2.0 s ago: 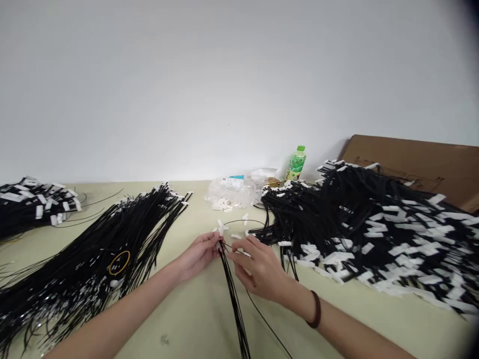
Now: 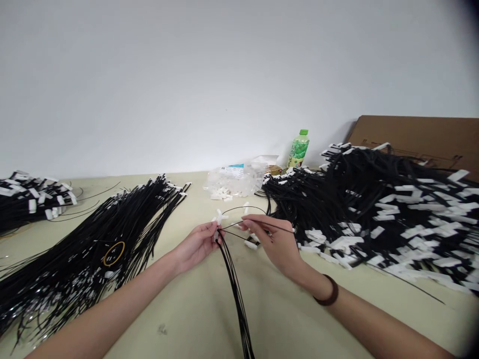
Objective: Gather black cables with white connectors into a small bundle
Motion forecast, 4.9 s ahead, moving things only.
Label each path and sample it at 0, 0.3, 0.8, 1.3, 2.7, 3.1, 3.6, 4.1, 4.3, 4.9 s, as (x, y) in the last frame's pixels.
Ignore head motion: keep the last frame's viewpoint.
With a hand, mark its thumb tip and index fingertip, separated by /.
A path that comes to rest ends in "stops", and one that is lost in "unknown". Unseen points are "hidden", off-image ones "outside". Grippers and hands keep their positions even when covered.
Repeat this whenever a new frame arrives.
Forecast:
left hand: (221, 223)/(222, 229) (220, 223)/(221, 229) (226, 227)/(224, 235) (228, 227)/(226, 237) (228, 228)/(226, 237) (229, 229)/(227, 238) (231, 233)/(229, 243) (234, 239)/(229, 249) (233, 237)/(230, 247) (225, 227)/(224, 235)
right hand: (247, 222)/(243, 220) (292, 183)/(282, 190) (253, 217)/(247, 221) (249, 225)/(248, 232) (249, 227)/(248, 234) (249, 227)/(247, 234) (247, 226)/(246, 228) (243, 234)/(236, 236) (243, 232)/(236, 235) (234, 245)/(228, 246)

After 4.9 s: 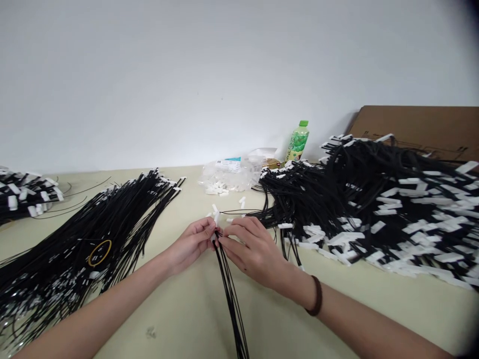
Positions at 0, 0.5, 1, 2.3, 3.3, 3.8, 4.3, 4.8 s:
right hand: (227, 243)/(221, 244) (224, 241)/(221, 241) (294, 175)/(291, 180) (244, 224)/(243, 227) (230, 251)/(218, 249) (238, 231)/(229, 233) (290, 183)/(282, 173) (242, 223)/(243, 230)

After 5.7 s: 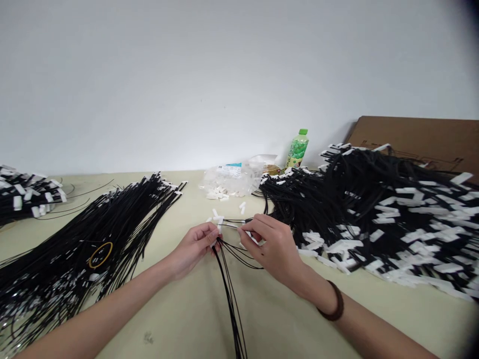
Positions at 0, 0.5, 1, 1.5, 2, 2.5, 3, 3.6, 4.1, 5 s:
right hand: (245, 229)/(244, 237) (242, 233)/(241, 240) (240, 235)/(239, 242) (238, 237)/(238, 244) (238, 238)/(238, 247) (236, 241)/(236, 248) (235, 242)/(236, 250) (234, 244)/(234, 250) stops

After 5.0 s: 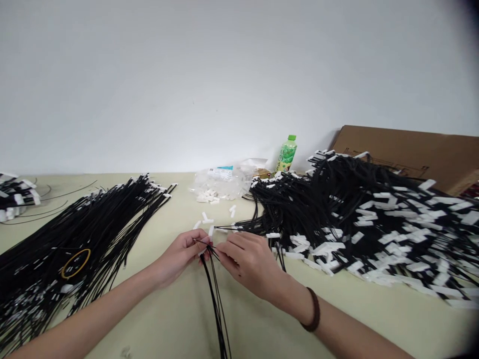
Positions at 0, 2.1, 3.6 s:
small bundle of black cables with white connector: (209, 269) (206, 243) (204, 264)
left hand: (212, 240)/(209, 247) (205, 228)/(204, 242) (197, 226)/(199, 235)
right hand: (219, 250)/(222, 257) (237, 236)/(226, 230) (218, 261)/(209, 260)

